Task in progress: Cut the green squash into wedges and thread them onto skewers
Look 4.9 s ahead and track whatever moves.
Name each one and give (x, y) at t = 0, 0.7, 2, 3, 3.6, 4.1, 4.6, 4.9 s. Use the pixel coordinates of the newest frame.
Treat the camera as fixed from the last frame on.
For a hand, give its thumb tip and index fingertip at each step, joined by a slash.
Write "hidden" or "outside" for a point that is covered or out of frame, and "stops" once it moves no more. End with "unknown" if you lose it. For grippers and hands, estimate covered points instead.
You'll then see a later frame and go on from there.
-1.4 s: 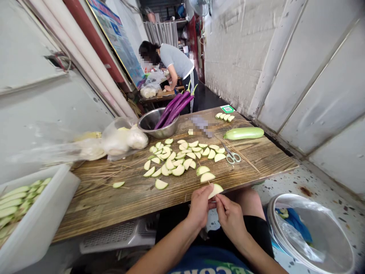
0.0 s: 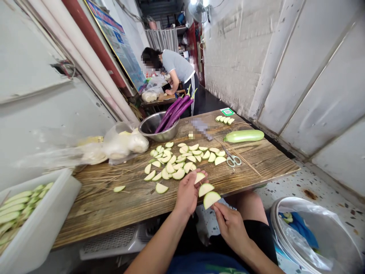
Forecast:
skewer with squash wedges: (207, 190) (208, 194) (210, 188) (209, 199) (210, 198) stops
green squash wedge: (161, 188) (161, 188) (178, 175) (191, 173) (193, 172) (193, 172) (195, 171) (196, 172)
left hand: (197, 172)/(200, 171) (202, 177)/(205, 177) (175, 178)/(180, 171) (190, 169)/(190, 171) (193, 170)/(194, 169) (193, 169)/(192, 170) (196, 168)/(196, 170) (197, 169)/(195, 171)
right hand: (216, 210)/(209, 207) (215, 212)/(210, 213) (219, 208)/(214, 203) (221, 221)/(216, 222) (221, 221)/(215, 219) (219, 219)/(214, 217) (221, 217)/(214, 215) (219, 219)/(214, 219)

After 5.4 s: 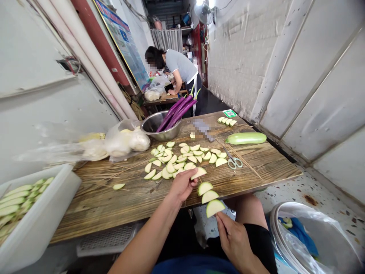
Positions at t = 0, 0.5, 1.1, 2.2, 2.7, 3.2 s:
skewer with squash wedges: (210, 196) (211, 196) (212, 195) (210, 193) (213, 188) (205, 191)
left hand: (199, 169)/(197, 172) (202, 171)/(200, 174) (205, 171)/(204, 176) (200, 170)/(202, 174) (192, 168)/(197, 166) (189, 177)/(193, 171)
right hand: (219, 221)/(213, 215) (220, 220)/(214, 214) (219, 220)/(215, 212) (220, 217)/(215, 209) (221, 212)/(216, 206) (217, 210)/(212, 205)

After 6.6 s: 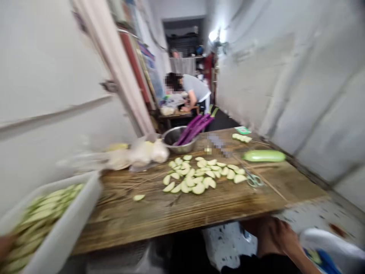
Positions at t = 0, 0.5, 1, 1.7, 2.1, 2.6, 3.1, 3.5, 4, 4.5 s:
green squash wedge: (240, 179) (240, 179) (242, 179) (220, 179) (205, 185) (204, 188) (202, 189) (204, 190) (209, 195) (213, 194)
thin bamboo skewer: hidden hidden hidden (306, 184) (282, 179) (232, 170) (224, 168) (248, 161) (238, 242) (250, 258)

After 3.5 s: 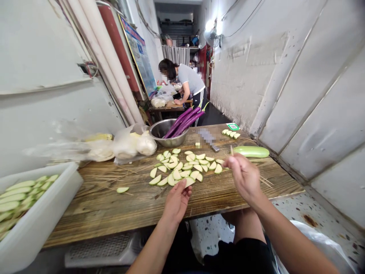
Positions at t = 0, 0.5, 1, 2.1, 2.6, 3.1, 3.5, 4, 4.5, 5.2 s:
green squash wedge: (189, 182) (194, 187) (198, 186) (201, 187) (202, 188) (204, 189) (205, 190) (206, 190) (208, 192) (210, 193)
thin bamboo skewer: (232, 153) (217, 230) (227, 244) stops
left hand: (186, 181)/(186, 180) (193, 185)/(194, 184) (196, 184)/(196, 183) (200, 185)/(199, 184) (200, 186)/(200, 184) (202, 186)/(204, 186) (204, 187)/(205, 186) (205, 184)/(206, 186) (207, 186)/(207, 188) (210, 186)/(210, 190)
right hand: (225, 163)/(224, 174) (203, 208)/(201, 212) (206, 207)/(199, 207) (208, 206)/(201, 204) (207, 206)/(201, 207) (208, 204)/(202, 207) (208, 202)/(203, 208) (209, 203)/(203, 207) (208, 203)/(205, 212) (210, 197)/(205, 206)

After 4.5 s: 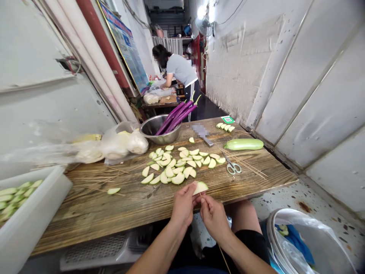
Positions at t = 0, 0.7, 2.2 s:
green squash wedge: (200, 188) (203, 189) (197, 181)
thin bamboo skewer: (217, 239) (218, 238) (216, 217)
left hand: (198, 182)/(199, 184) (202, 182)/(202, 186) (190, 181)/(195, 178)
right hand: (201, 199)/(197, 208) (202, 193)/(197, 202) (209, 207)/(204, 202)

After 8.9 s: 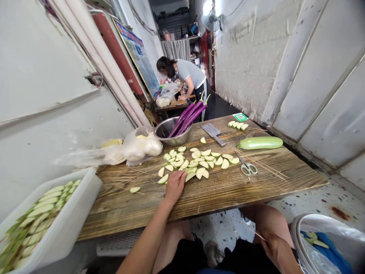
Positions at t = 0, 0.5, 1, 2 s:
thin bamboo skewer: (264, 240) (249, 231) (241, 223) (247, 234)
green squash wedge: hidden (195, 166) (207, 172) (211, 174)
left hand: (186, 175)/(188, 172) (192, 161)/(196, 167) (205, 166)/(208, 171) (210, 171)/(213, 170)
right hand: (260, 233)/(259, 238) (238, 220)/(231, 224) (229, 208)/(222, 205) (232, 207)/(225, 200)

